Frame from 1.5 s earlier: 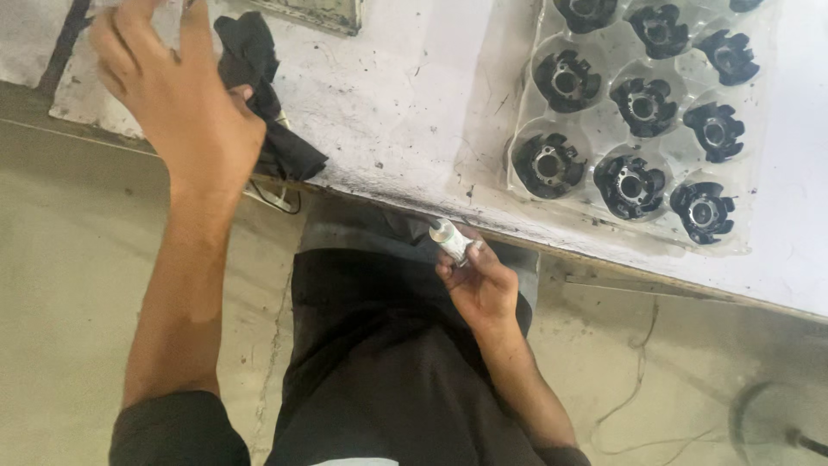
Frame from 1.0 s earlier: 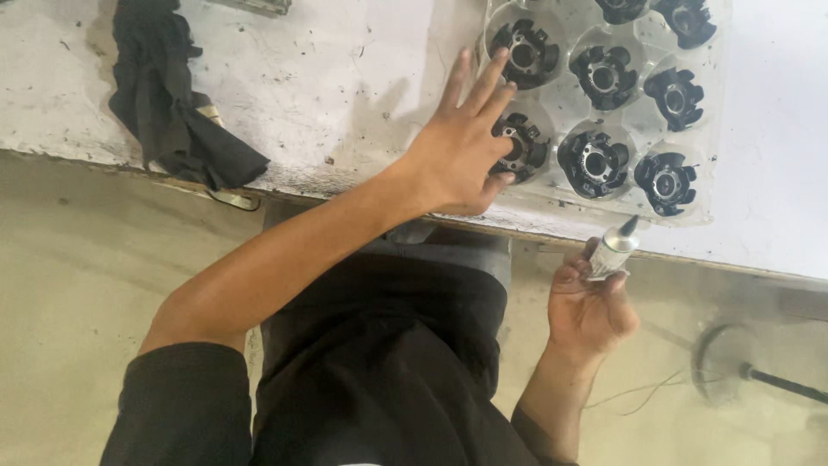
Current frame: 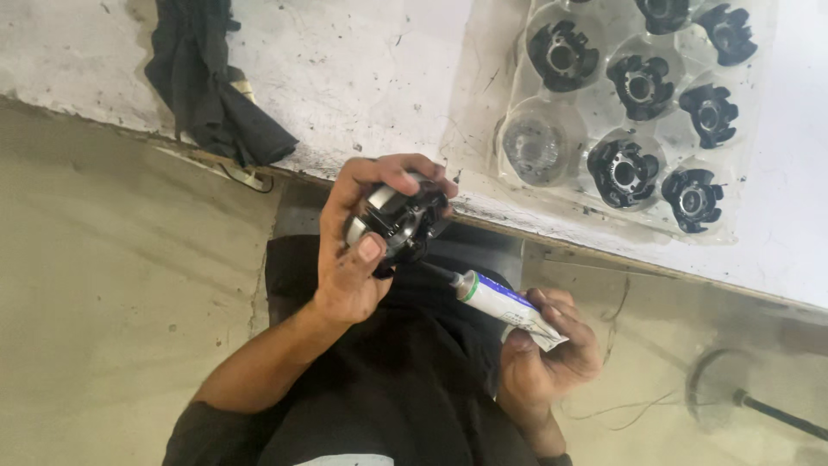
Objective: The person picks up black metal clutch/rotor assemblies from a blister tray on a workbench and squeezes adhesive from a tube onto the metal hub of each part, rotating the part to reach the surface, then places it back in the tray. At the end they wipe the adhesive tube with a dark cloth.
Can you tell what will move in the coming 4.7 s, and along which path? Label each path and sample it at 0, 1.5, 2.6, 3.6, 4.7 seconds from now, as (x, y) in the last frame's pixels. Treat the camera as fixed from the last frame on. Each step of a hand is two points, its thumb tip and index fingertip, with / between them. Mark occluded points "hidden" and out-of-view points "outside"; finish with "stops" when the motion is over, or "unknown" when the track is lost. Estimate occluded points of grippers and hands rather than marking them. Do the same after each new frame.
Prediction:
white and blue adhesive tube: (502, 304) (495, 304) (514, 300) (511, 289) (648, 245)
black rotor with metal hub: (399, 223) (395, 237) (405, 231) (424, 225) (541, 144)
black rotor with metal hub: (561, 57) (561, 57) (561, 57) (561, 57) (596, 60)
left hand: (373, 244)/(403, 183) (403, 239)/(422, 213) (358, 215)/(397, 185) (378, 195)/(429, 183) (594, 93)/(576, 68)
right hand: (514, 331)/(543, 312) (506, 317)/(540, 327) (527, 322)/(565, 327) (524, 308)/(556, 319) (657, 280)/(643, 243)

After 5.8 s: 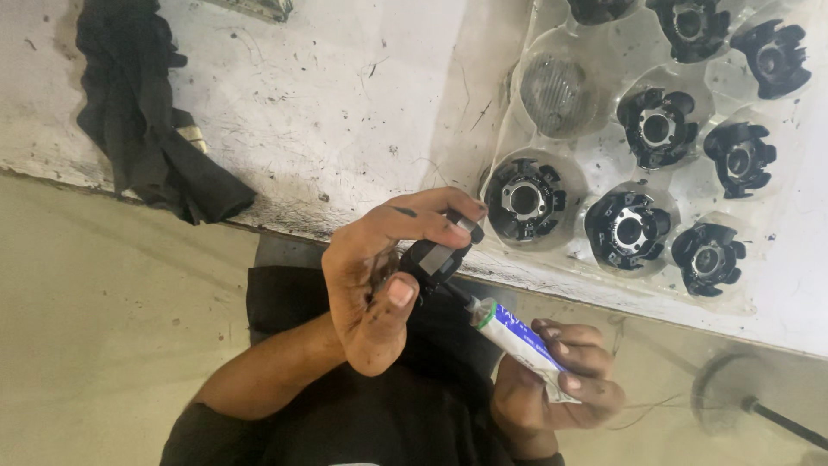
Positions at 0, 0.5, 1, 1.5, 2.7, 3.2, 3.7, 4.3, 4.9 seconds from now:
white and blue adhesive tube: (517, 340) (506, 341) (505, 346) (524, 336) (512, 338) (590, 373) (612, 379) (657, 369) (546, 355)
black rotor with metal hub: (433, 256) (430, 252) (418, 255) (399, 242) (420, 253) (498, 167) (560, 97) stops
black rotor with metal hub: (656, 127) (656, 127) (656, 127) (656, 127) (656, 127) (656, 127) (633, 173) (597, 244) (462, 247)
left hand: (407, 277)/(443, 231) (404, 255)/(446, 232) (391, 251)/(433, 231) (345, 216)/(397, 181) (372, 216)/(429, 197) unknown
right hand: (522, 368)/(573, 377) (517, 354)/(550, 379) (513, 352)/(554, 385) (540, 354)/(582, 382) (529, 360)/(573, 376) (617, 401)/(644, 400) (645, 409)/(660, 400) (678, 402)/(686, 381) (562, 377)/(600, 392)

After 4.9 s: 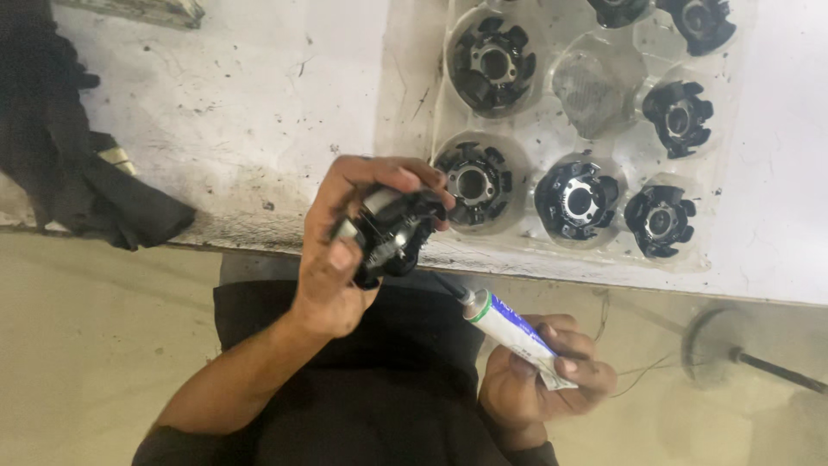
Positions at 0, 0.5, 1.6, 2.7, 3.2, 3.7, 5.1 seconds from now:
white and blue adhesive tube: (512, 331) (488, 332) (489, 336) (497, 333) (578, 368) (590, 364) (504, 337)
black rotor with metal hub: (392, 233) (333, 248) (355, 244) (384, 250) (419, 226) (598, 106) (594, 90)
black rotor with metal hub: (577, 201) (577, 201) (577, 201) (577, 201) (577, 201) (577, 201) (421, 252)
left hand: (353, 246)/(405, 182) (375, 264)/(407, 222) (360, 239)/(400, 210) (345, 222)/(396, 199) (351, 174)/(427, 165) (620, 58)/(604, 71) (404, 277)/(438, 227)
right hand: (529, 351)/(568, 361) (494, 348)/(543, 367) (495, 337)/(534, 367) (510, 342)/(551, 372) (597, 393)/(628, 388) (618, 385)/(635, 382) (517, 349)/(557, 361)

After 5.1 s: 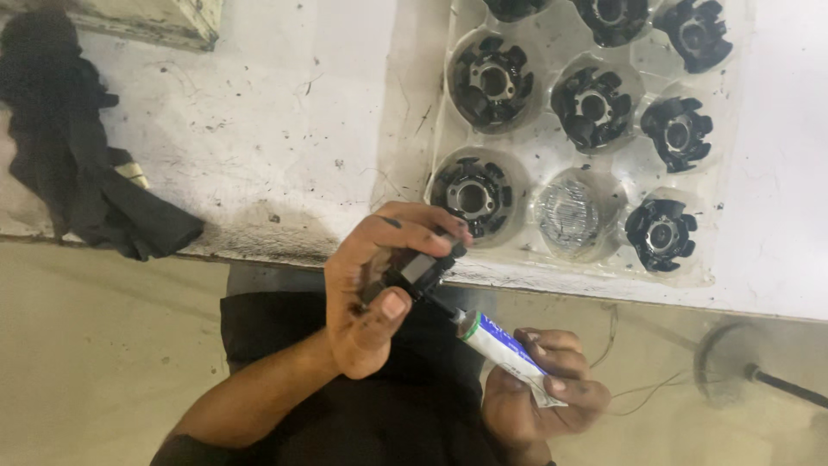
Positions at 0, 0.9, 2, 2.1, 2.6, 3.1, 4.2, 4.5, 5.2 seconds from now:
white and blue adhesive tube: (505, 352) (497, 351) (526, 346) (518, 353) (508, 345) (510, 347) (679, 419) (664, 373) (528, 368)
black rotor with metal hub: (417, 268) (407, 263) (396, 263) (397, 265) (399, 265) (405, 265) (579, 220) stops
black rotor with metal hub: (660, 234) (660, 234) (660, 234) (660, 234) (660, 234) (660, 234) (681, 266) (623, 361) (447, 312)
left hand: (399, 292)/(434, 242) (409, 276)/(440, 244) (347, 244)/(393, 211) (348, 246)/(399, 210) (351, 238)/(401, 214) (354, 234)/(408, 212) (681, 307)/(661, 251) (594, 418)/(574, 345) (418, 323)/(448, 250)
right hand: (517, 364)/(558, 378) (509, 356)/(545, 384) (540, 359)/(583, 389) (540, 362)/(579, 392) (517, 354)/(565, 387) (520, 357)/(573, 384) (700, 452)/(716, 438) (688, 406)/(674, 383) (540, 388)/(573, 392)

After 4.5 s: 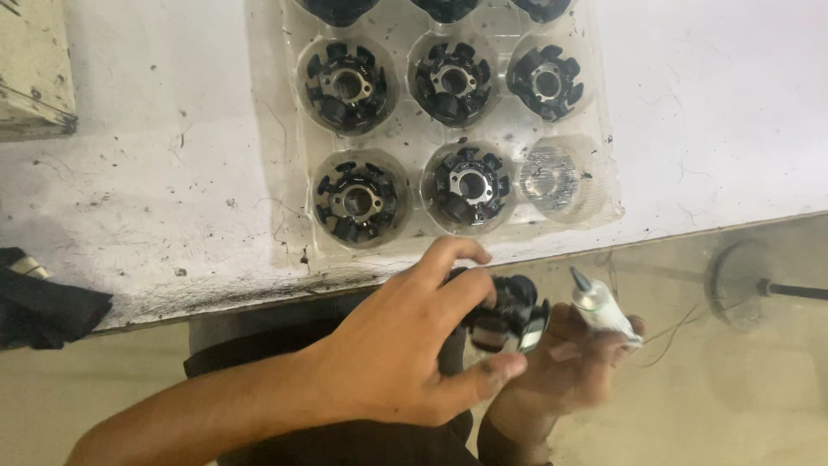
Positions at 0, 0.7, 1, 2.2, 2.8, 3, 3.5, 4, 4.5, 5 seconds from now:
white and blue adhesive tube: (603, 311) (456, 344) (455, 369) (435, 360) (440, 361) (455, 355) (445, 353) (462, 358) (597, 375) (611, 369)
black rotor with metal hub: (502, 311) (256, 316) (227, 330) (242, 319) (257, 314) (278, 313) (288, 306) (303, 302) (463, 230) (569, 202)
left hand: (501, 377)/(476, 308) (254, 331)/(296, 250) (263, 337)/(303, 274) (284, 316)/(324, 272) (234, 290)/(285, 245) (247, 292)/(300, 245) (254, 279)/(308, 244) (254, 272)/(315, 239) (454, 174)/(480, 172) (582, 160)/(590, 153)
right hand: (630, 338)/(616, 318) (468, 361)/(506, 356) (465, 388)/(510, 386) (443, 359)/(480, 387) (452, 363)/(497, 385) (468, 360)/(512, 389) (456, 358)/(501, 386) (471, 375)/(522, 384) (616, 401)/(647, 400) (629, 394)/(661, 390)

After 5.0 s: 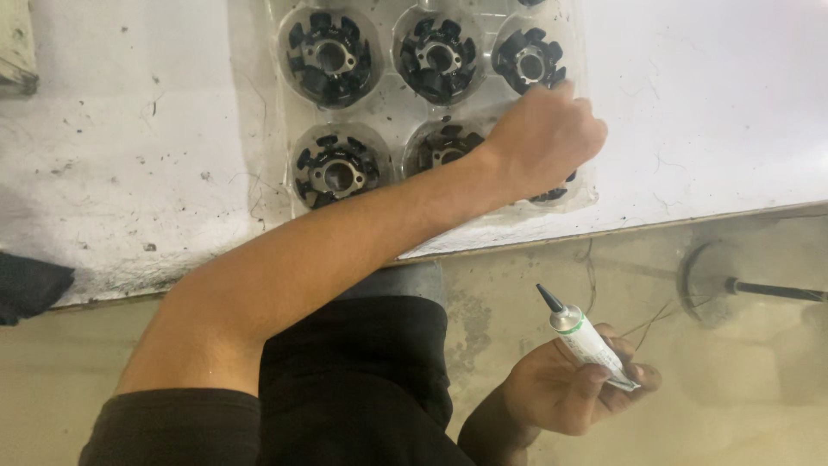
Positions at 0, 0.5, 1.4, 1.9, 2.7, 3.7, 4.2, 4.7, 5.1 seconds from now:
white and blue adhesive tube: (587, 344) (592, 332) (439, 297) (401, 323) (384, 321) (391, 307) (390, 310) (515, 327) (506, 327)
black rotor with metal hub: (550, 179) (537, 158) stops
black rotor with metal hub: (530, 63) (565, 77) (273, 238) (209, 260) (230, 236) (258, 247) (263, 248) (359, 120) (550, 56)
left hand: (564, 140)/(572, 134) (586, 96)/(544, 63) (212, 240)/(286, 170) (201, 270)/(231, 223) (213, 250)/(253, 214) (183, 232)/(236, 196) (188, 229)/(243, 198) (303, 67)/(360, 68) outside/(552, 18)
right hand: (604, 367)/(634, 363) (604, 356)/(633, 350) (445, 310)/(489, 301) (406, 335)/(457, 342) (389, 321)/(425, 340) (398, 311)/(440, 334) (398, 310)/(440, 329) (522, 338)/(564, 352) (519, 344)/(563, 350)

